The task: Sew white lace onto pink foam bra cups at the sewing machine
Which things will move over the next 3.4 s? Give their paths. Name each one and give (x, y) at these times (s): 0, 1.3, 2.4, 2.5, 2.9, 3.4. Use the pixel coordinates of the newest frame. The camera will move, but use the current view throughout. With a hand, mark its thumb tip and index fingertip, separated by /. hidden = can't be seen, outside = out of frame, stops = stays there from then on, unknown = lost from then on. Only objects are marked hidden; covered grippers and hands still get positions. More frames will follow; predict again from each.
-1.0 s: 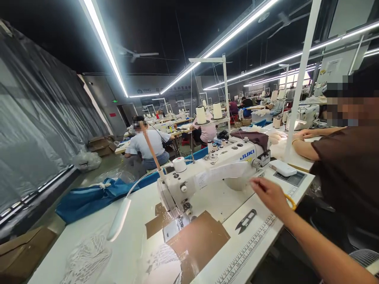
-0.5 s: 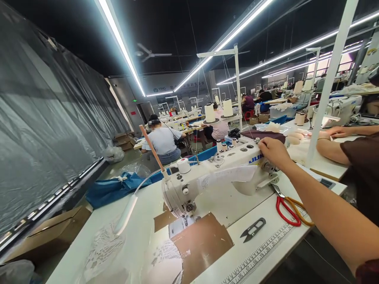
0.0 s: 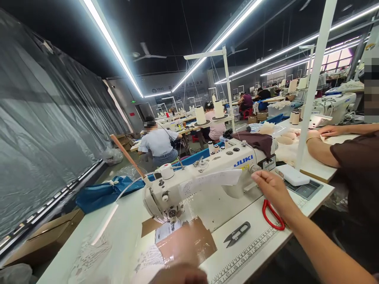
white sewing thread: (252, 174) (206, 154) (207, 155) (207, 153) (207, 155) (208, 156)
right hand: (252, 176)/(252, 182) (214, 151)/(212, 152) (216, 152)/(213, 154) (216, 152)/(213, 154) (215, 152)/(214, 155) (215, 152)/(215, 157)

